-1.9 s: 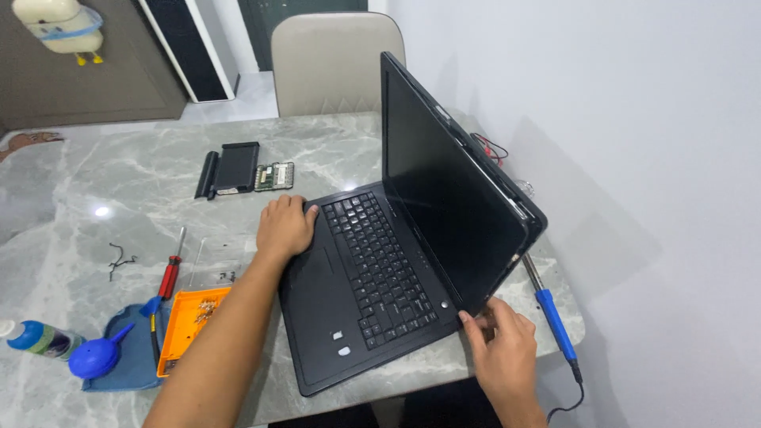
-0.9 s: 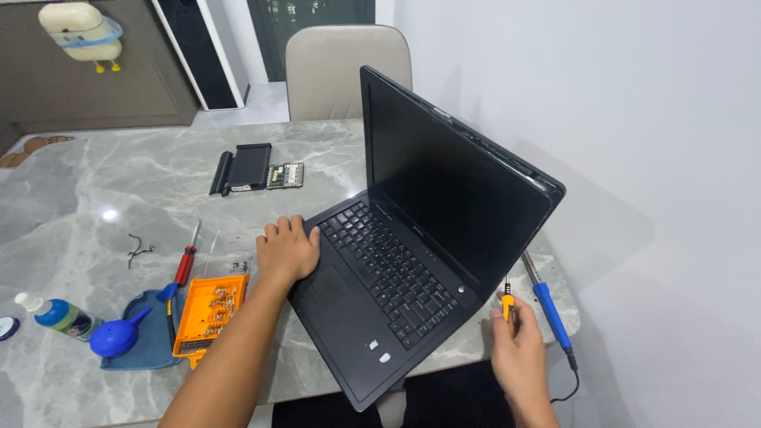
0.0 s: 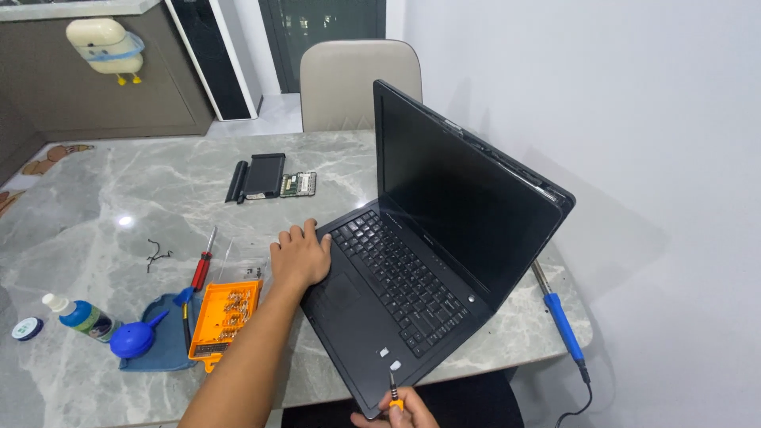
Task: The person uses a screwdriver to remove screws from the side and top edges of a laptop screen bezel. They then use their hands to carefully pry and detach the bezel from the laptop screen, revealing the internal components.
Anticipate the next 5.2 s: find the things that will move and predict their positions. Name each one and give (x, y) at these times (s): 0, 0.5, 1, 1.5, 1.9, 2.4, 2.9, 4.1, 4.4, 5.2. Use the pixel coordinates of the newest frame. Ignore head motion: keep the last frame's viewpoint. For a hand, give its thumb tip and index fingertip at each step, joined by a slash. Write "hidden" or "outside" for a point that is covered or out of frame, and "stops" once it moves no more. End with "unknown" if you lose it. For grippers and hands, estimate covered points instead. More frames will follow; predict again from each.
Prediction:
black laptop: (422, 252) (427, 245) (412, 236) (401, 221) (401, 227) (389, 220) (376, 212) (384, 217) (384, 221) (406, 228)
orange and black screwdriver: (396, 402) (444, 397) (530, 358) (539, 291) (526, 309) (500, 214) (323, 82) (298, 85) (298, 84) (550, 367)
left hand: (327, 234)/(314, 225) (335, 246)/(320, 247) (343, 295)/(328, 255) (348, 299)/(320, 267) (340, 299)/(311, 270) (310, 138)/(281, 116) (295, 128)/(279, 118) (305, 150)/(291, 151) (304, 152)/(292, 151) (336, 208)/(335, 212)
right hand: (393, 401)/(381, 407) (429, 400)/(433, 395) (508, 357)/(517, 356) (528, 293)/(538, 293) (518, 311)/(527, 309) (489, 222)/(493, 203) (331, 90)/(315, 74) (296, 102)/(313, 105) (296, 102)/(311, 106) (459, 364)/(454, 352)

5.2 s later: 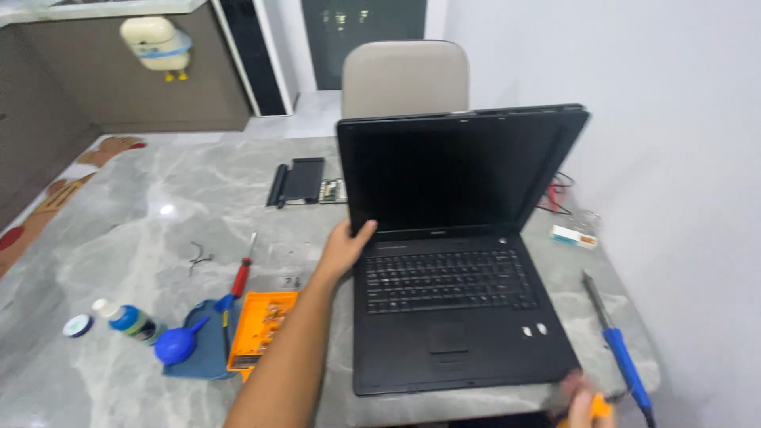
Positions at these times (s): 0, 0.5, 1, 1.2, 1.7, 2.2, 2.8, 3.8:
black laptop: (446, 246) (416, 251) (411, 248) (405, 253) (423, 255) (431, 271) (444, 280) (439, 282)
orange and black screwdriver: (601, 410) (524, 418) (543, 322) (542, 286) (519, 229) (512, 320) (447, 375) (410, 346)
left hand: (373, 223)/(371, 225) (336, 239)/(335, 232) (345, 277)/(341, 264) (349, 309)/(340, 289) (417, 361)/(388, 335) (411, 355)/(335, 266) (406, 287)/(415, 271) (416, 293)/(401, 269)
right hand: (495, 394)/(491, 379) (517, 405)/(498, 391) (537, 310)/(523, 320) (531, 280)/(518, 294) (507, 226)/(501, 240) (520, 307)/(503, 339) (437, 327)/(420, 308) (406, 343)/(398, 301)

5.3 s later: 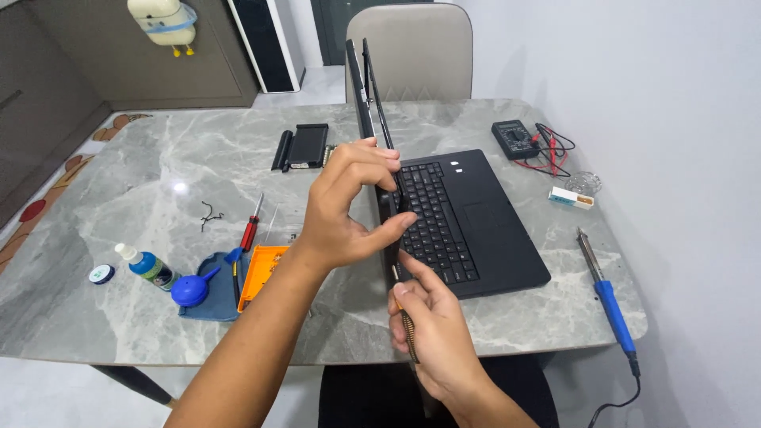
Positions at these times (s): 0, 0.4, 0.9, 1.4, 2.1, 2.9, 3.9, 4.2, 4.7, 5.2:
black laptop: (428, 202) (429, 204) (432, 202) (427, 201) (427, 202) (425, 204) (430, 202) (433, 197) (438, 180) (437, 185)
orange and black screwdriver: (407, 321) (408, 315) (412, 310) (407, 326) (398, 323) (401, 349) (566, 252) (543, 227) hidden hidden
left hand: (413, 213)/(392, 189) (413, 215)/(391, 189) (417, 208)/(392, 185) (414, 214)/(388, 187) (411, 211)/(386, 186) (403, 210)/(377, 187) (405, 212)/(381, 187) (403, 207)/(381, 187) (410, 222)/(393, 186) (371, 183)/(386, 153)
right hand: (396, 285)/(399, 252) (399, 284)/(395, 252) (397, 274)/(393, 244) (401, 295)/(409, 262) (398, 318)/(404, 282) (400, 316)/(402, 286) (558, 251)/(559, 225) (536, 216)/(540, 191) (486, 175)/(486, 152) (410, 149)/(384, 118)

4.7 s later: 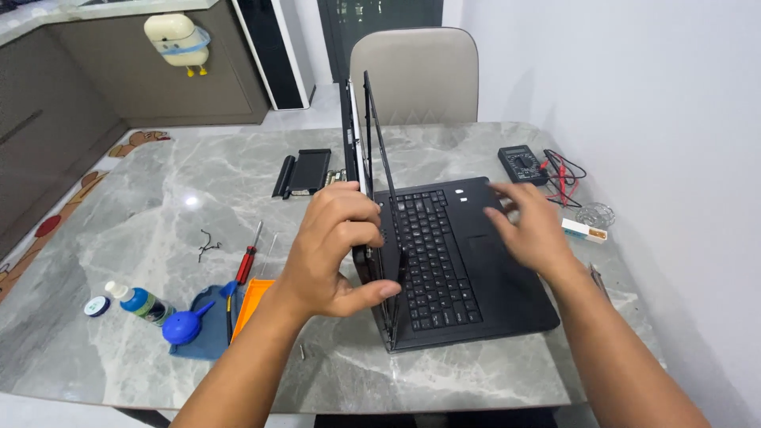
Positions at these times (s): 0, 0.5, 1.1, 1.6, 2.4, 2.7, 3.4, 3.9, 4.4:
black laptop: (426, 240) (422, 249) (418, 242) (423, 244) (417, 242) (422, 237) (407, 246) (377, 277) (395, 295)
left hand: (393, 287)/(377, 243) (346, 253)/(371, 207) (350, 242)/(363, 208) (343, 242)/(358, 213) (362, 355)/(320, 262) (417, 357)/(356, 306) (368, 344)/(356, 301) (298, 353)/(315, 324) (285, 298)/(306, 273)
right hand: (488, 211)/(488, 186) (401, 197)/(372, 166) (466, 177)/(454, 176) (491, 181)/(477, 178) (499, 223)/(488, 201) (473, 202)/(472, 182) (456, 198)/(464, 189) (478, 221)/(496, 214) (538, 288)/(552, 290)

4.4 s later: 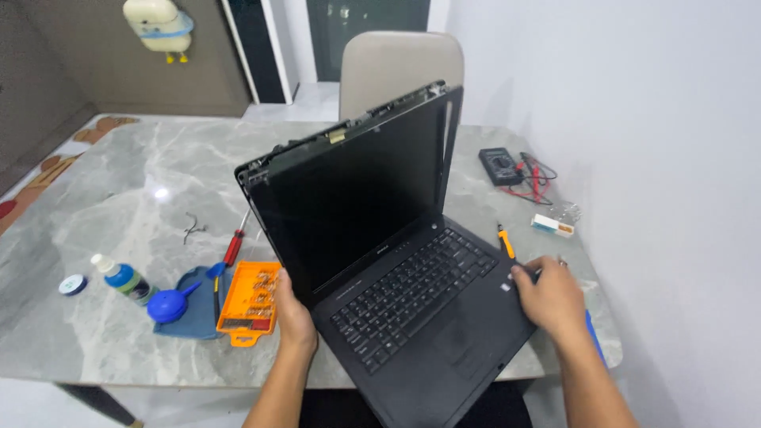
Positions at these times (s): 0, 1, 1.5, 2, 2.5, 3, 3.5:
black laptop: (392, 262) (414, 226) (413, 231) (414, 226) (422, 229) stops
left hand: (281, 271)/(300, 249) (317, 193)/(338, 187) (322, 194)/(340, 189) (350, 213)/(325, 209) (371, 226)/(317, 195) (372, 225)/(311, 189) (372, 222)/(310, 182)
right hand: (515, 269)/(527, 273) (497, 306)/(523, 311) (506, 212)/(526, 206) (503, 193)/(509, 202) (456, 218)/(505, 196) stops

